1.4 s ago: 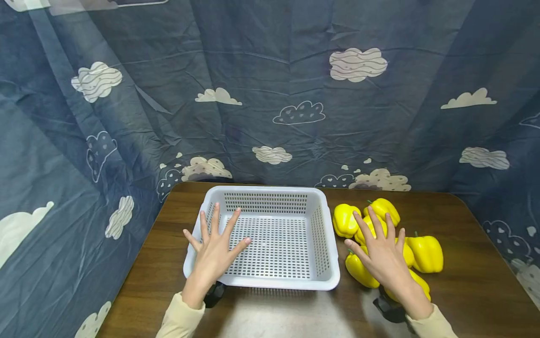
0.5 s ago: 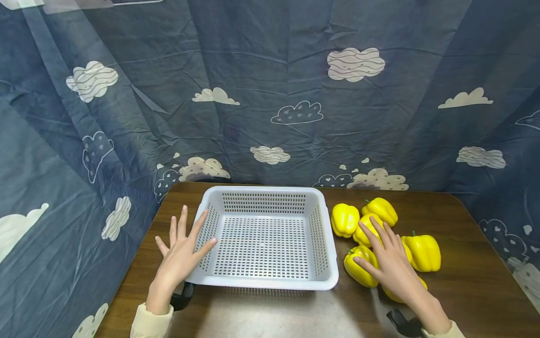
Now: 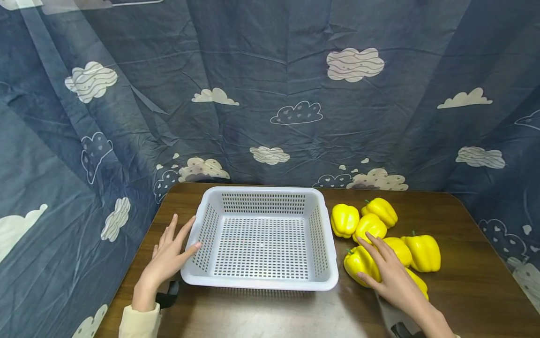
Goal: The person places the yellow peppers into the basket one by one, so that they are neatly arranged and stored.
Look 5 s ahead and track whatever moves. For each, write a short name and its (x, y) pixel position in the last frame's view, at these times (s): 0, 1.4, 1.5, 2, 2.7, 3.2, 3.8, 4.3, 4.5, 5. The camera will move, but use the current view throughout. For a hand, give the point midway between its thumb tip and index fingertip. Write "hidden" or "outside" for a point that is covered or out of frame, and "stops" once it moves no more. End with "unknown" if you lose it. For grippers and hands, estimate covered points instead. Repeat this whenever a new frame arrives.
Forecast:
yellow bell pepper: (360, 267) (358, 269) (358, 269) (357, 267) (358, 247) (334, 235) (297, 223) (272, 217) (266, 215) (254, 213)
right hand: (362, 255) (362, 266) (363, 267) (362, 264) (364, 246) (342, 236) (304, 222) (279, 216) (272, 214) (260, 212)

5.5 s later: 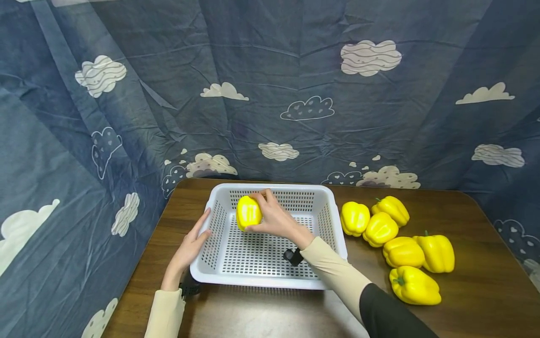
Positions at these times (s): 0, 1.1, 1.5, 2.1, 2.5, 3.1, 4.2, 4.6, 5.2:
yellow bell pepper: (249, 213) (235, 217) (234, 218) (234, 220) stops
right hand: (255, 212) (240, 215) (239, 215) (241, 217) (244, 214) (255, 208) (301, 197) (325, 198) (354, 199)

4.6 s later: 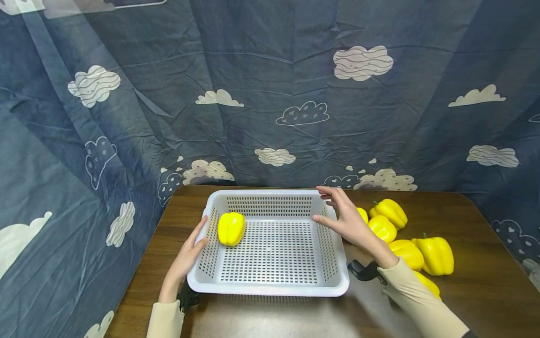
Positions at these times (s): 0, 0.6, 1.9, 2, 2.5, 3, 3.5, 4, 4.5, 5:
yellow bell pepper: (359, 218) (359, 218) (353, 222) (353, 222) (351, 222) (353, 218) (354, 214) (350, 209) (337, 207) (320, 206)
right hand: (322, 202) (351, 203) (359, 216) (358, 217) (355, 219) (360, 214) (360, 211) (356, 206) (343, 205) (327, 205)

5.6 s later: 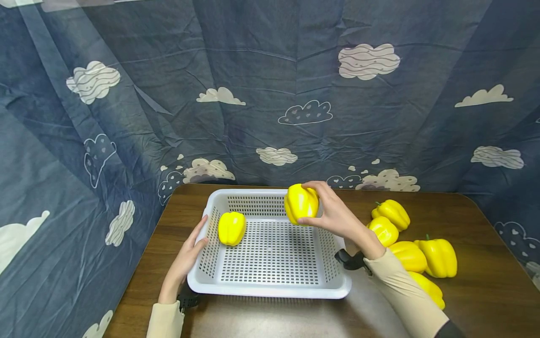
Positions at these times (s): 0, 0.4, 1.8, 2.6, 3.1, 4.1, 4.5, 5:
yellow bell pepper: (301, 205) (284, 208) (259, 223) stops
right hand: (307, 204) (290, 207) (262, 219) (261, 223) (265, 217) (293, 203) (311, 201) (338, 203)

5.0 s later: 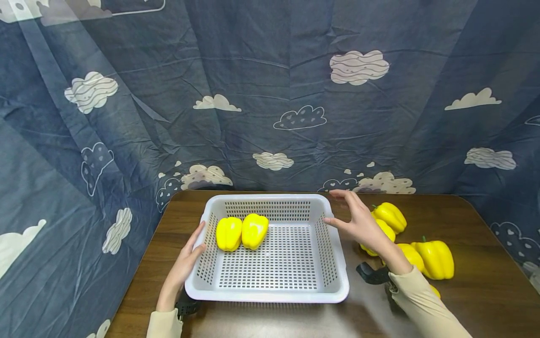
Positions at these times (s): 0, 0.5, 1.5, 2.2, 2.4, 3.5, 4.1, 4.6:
yellow bell pepper: (378, 237) (378, 237) (378, 237) (374, 236) (374, 236) (367, 224) (357, 217) (342, 215)
right hand: (334, 206) (352, 210) (376, 226) (376, 231) (376, 232) (372, 219) (364, 213) (350, 212)

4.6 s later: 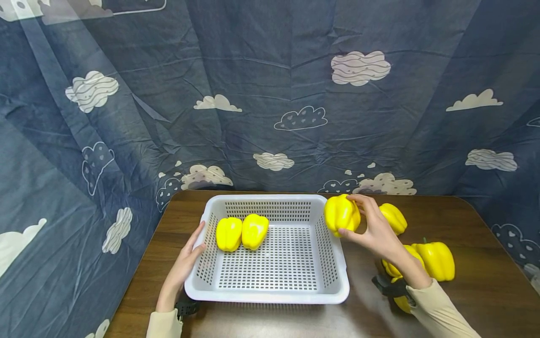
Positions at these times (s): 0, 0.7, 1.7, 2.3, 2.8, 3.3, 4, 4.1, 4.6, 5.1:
yellow bell pepper: (343, 216) (317, 214) (288, 218) (281, 223) (281, 227) (281, 230) (283, 232) stops
right hand: (351, 213) (326, 211) (298, 216) (292, 220) (291, 224) (290, 229) (289, 229) (290, 228) (300, 220) (321, 215)

